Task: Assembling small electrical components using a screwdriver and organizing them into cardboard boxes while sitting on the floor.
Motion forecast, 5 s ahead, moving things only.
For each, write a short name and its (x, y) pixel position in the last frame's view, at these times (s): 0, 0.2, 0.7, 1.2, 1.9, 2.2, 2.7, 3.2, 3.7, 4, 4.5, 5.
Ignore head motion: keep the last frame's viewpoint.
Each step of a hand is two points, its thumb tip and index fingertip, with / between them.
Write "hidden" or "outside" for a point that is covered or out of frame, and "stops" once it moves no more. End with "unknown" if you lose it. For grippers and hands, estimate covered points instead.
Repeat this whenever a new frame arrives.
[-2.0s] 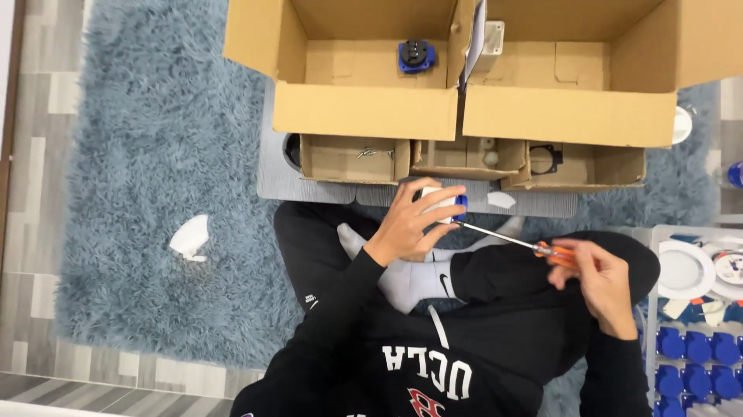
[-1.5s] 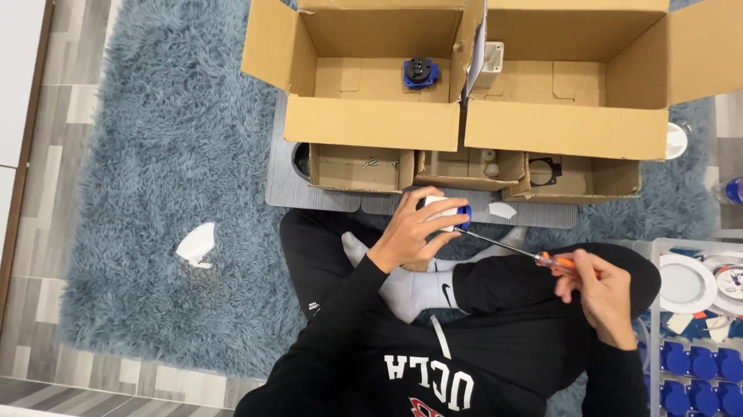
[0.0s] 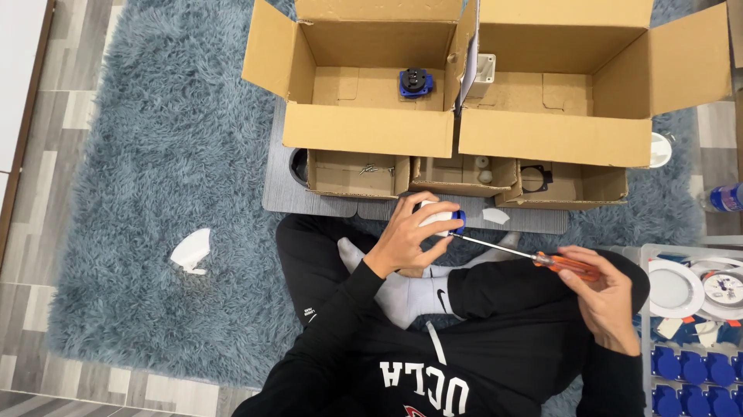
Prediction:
orange-handled screwdriver: (536, 258) (531, 266) (533, 262) (533, 258) (540, 260) (549, 263) (550, 260) (554, 261) (555, 257) (553, 258) (549, 261) (543, 259)
left hand: (449, 235)/(460, 224) (448, 235)/(460, 224) (445, 236)/(459, 224) (443, 233)/(458, 224) (448, 231)/(459, 223) (457, 230)/(459, 222) (447, 230)/(461, 227) (400, 193)/(381, 192) (463, 240)/(453, 208) (455, 235)/(448, 202) (451, 229)/(449, 210) (445, 228)/(451, 222)
right hand: (562, 274)/(567, 257) (565, 255)/(546, 268) (566, 256)/(549, 256) (566, 263)/(557, 251) (572, 266)/(568, 261) (581, 274)/(582, 265) (586, 273)/(586, 265) (593, 276)/(589, 266) (603, 273)/(592, 264) (604, 266)/(594, 263) (603, 269)/(592, 266) (593, 266)/(585, 264)

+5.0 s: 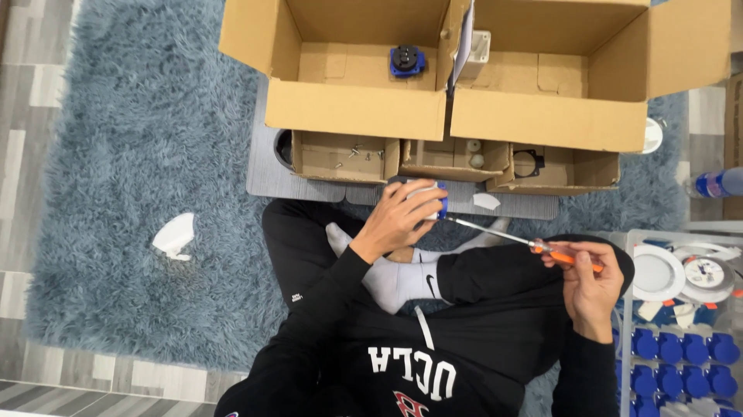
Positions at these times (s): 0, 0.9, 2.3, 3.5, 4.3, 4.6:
orange-handled screwdriver: (533, 244) (526, 241) (521, 236) stops
right hand: (582, 252)/(574, 249) (577, 244)/(571, 245) (550, 245)/(552, 236) (548, 249)/(553, 234) (552, 229)/(538, 236) (548, 244)/(549, 238)

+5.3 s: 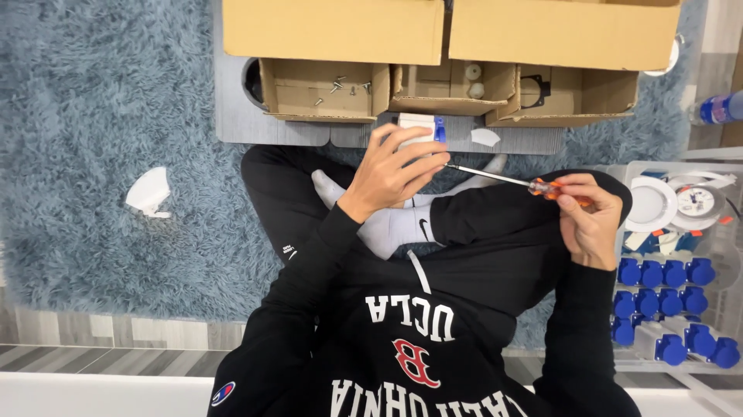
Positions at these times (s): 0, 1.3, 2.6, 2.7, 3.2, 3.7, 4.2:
orange-handled screwdriver: (531, 185) (438, 171) hidden hidden (422, 180) (422, 180) (408, 176)
blue socket with black terminal core: (440, 131) (440, 135) (440, 181) (444, 187) (414, 190) (390, 206) (373, 211)
black rubber gasket: hidden hidden (445, 180) (448, 183) (487, 176) (533, 91) (533, 91)
left hand: (438, 163)/(446, 157) (435, 162)/(462, 127) (449, 221)/(439, 183) (451, 223)/(442, 190) (426, 219)/(408, 190) (384, 221)/(383, 193) (350, 201)/(383, 192)
right hand: (560, 196)/(564, 192) (423, 169)/(427, 162) (472, 173)/(465, 155) (471, 172)/(461, 155) (501, 170)/(492, 174) (611, 101)/(617, 85) (411, 179)/(414, 177)

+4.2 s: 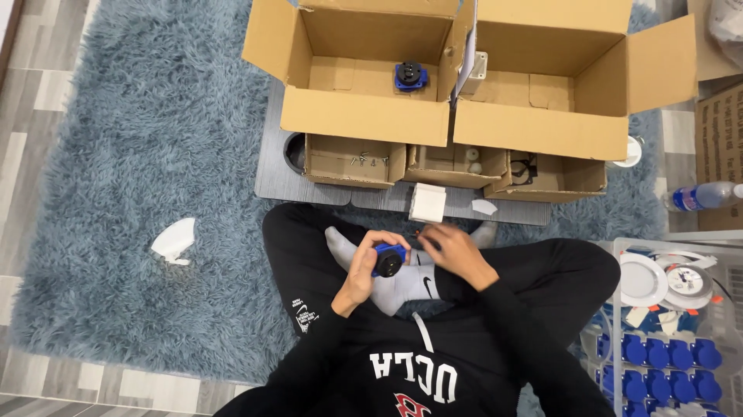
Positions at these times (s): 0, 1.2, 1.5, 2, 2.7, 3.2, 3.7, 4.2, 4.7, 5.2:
orange-handled screwdriver: (418, 235) (431, 251) (480, 265) (493, 279) (490, 282) (472, 285) (476, 288) (480, 284) (477, 280) (493, 271)
blue socket with black terminal core: (389, 259) (371, 250) (373, 245) (400, 236) (402, 239) (395, 239) (398, 241) (402, 241) (400, 237) (395, 221)
left hand: (371, 249)/(398, 245) (347, 231)/(374, 233) (359, 228)/(379, 229) (392, 217)/(409, 220) (407, 226)/(414, 237) (405, 228)/(406, 237) (409, 234)/(414, 234) (412, 230)/(415, 234) (403, 225)/(407, 228) (387, 201)/(404, 208)
right hand: (421, 238)/(423, 237) (439, 256)/(436, 248) (488, 278)/(481, 258) (501, 293)/(503, 275) (497, 294)/(497, 275) (473, 298)/(475, 279) (486, 298)/(473, 283) (484, 295)/(478, 276) (480, 293)/(478, 273) (493, 285)/(497, 264)

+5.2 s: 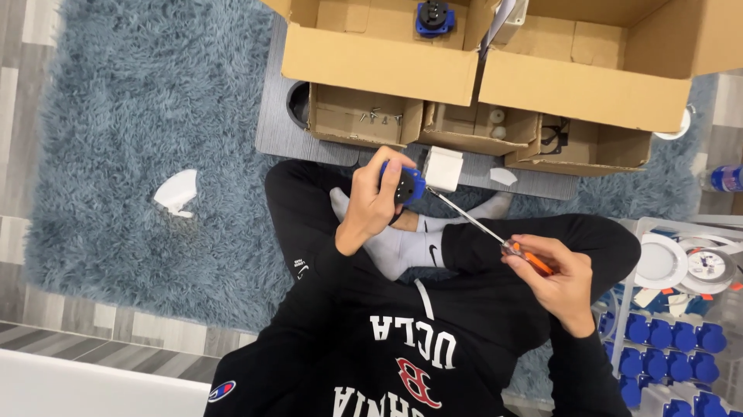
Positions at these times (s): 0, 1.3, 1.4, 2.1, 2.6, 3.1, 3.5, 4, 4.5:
orange-handled screwdriver: (506, 244) (483, 250) (479, 253) (478, 254) (474, 253) (484, 249) (480, 251) (468, 262) (471, 251)
left hand: (397, 161)/(414, 170) (417, 174)/(425, 180) (416, 176)/(421, 183) (413, 173)/(421, 182) (412, 175)/(419, 182) (407, 172)/(417, 179) (406, 171)/(416, 178) (405, 177)/(414, 184) (377, 152)/(398, 162)
right hand: (504, 258)/(512, 237) (483, 261)/(488, 243) (486, 263)/(480, 245) (483, 265)/(478, 246) (480, 265)/(475, 247) (482, 257)/(485, 239) (477, 258)/(481, 240) (480, 275)/(460, 259) (476, 260)/(467, 242)

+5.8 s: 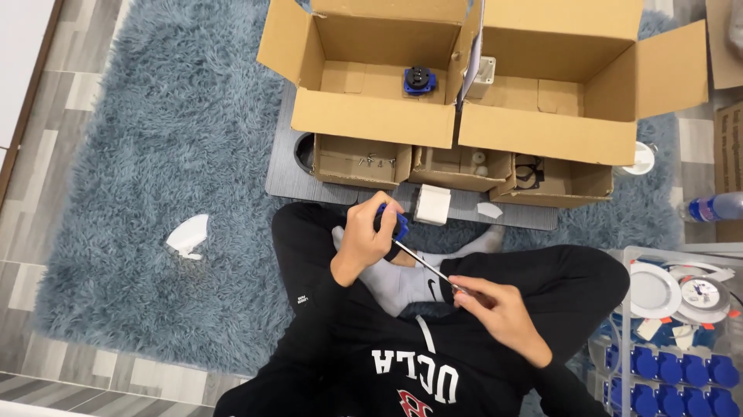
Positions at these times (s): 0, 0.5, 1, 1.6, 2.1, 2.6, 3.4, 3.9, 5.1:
orange-handled screwdriver: (450, 281) (448, 280) (439, 286) (430, 312) (425, 304) (421, 300) (413, 330) stops
blue socket with black terminal core: (392, 224) (388, 227) (379, 235) (370, 249) (370, 251) (357, 244) (383, 235) (423, 261) (427, 276)
left hand: (393, 206)/(400, 214) (385, 209)/(395, 217) (376, 215)/(387, 222) (370, 232)/(379, 238) (369, 233)/(379, 240) (359, 225)/(368, 229) (396, 252)/(392, 215) (420, 247)/(443, 249) (420, 256)/(437, 273)
right hand: (458, 297)/(451, 279) (453, 294)/(451, 276) (444, 300)/(441, 281) (436, 324)/(423, 301) (429, 319)/(428, 295) (422, 312)/(418, 294) (423, 305)/(417, 295) (407, 273)/(427, 238) (458, 269)/(442, 258)

